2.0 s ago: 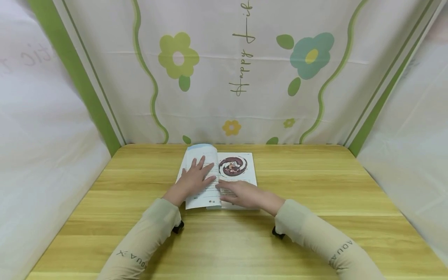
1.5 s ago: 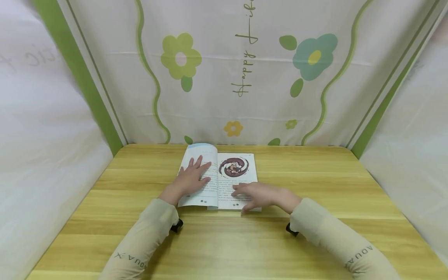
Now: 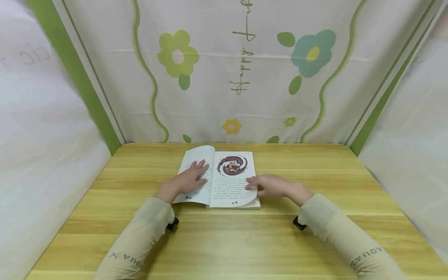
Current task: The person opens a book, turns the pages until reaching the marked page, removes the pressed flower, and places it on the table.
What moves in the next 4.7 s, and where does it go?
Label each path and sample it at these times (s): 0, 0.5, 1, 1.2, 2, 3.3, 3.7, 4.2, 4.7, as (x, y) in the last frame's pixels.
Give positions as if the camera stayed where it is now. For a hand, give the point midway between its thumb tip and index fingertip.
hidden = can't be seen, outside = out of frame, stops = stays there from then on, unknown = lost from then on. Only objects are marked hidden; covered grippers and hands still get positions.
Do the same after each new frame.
right hand: (252, 193) (248, 190) (247, 170) (238, 172) (219, 184) (232, 198) (239, 201) (242, 202) (245, 201)

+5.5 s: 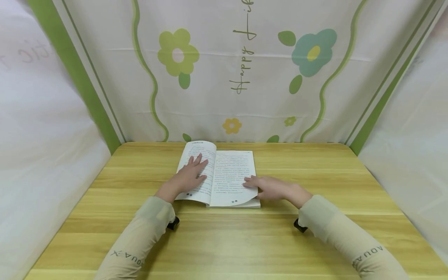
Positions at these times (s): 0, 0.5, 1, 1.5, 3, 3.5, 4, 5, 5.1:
right hand: (250, 192) (244, 187) (244, 171) (226, 183) (209, 188) (216, 186) (226, 179) (243, 172) (243, 172)

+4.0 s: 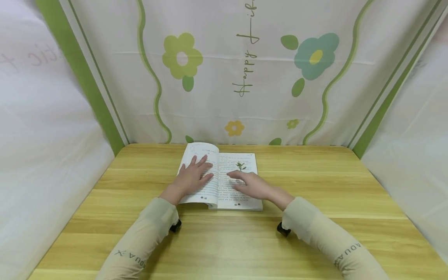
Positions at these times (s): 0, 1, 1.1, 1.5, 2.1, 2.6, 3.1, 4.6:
pressed flower sprig: (241, 166) (241, 167) (240, 168) (241, 168) (236, 169) (235, 169) (232, 170) (250, 159)
right hand: (229, 181) (245, 173) (245, 174) (244, 177) (244, 178) (242, 178) (241, 178) (255, 168)

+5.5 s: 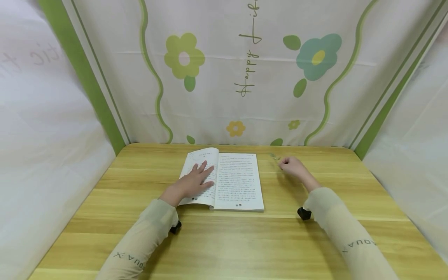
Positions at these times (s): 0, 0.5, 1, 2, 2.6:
pressed flower sprig: (276, 159) (283, 162) (285, 167) (283, 166) hidden
right hand: (281, 167) (293, 170) (293, 175) (286, 165) (279, 153)

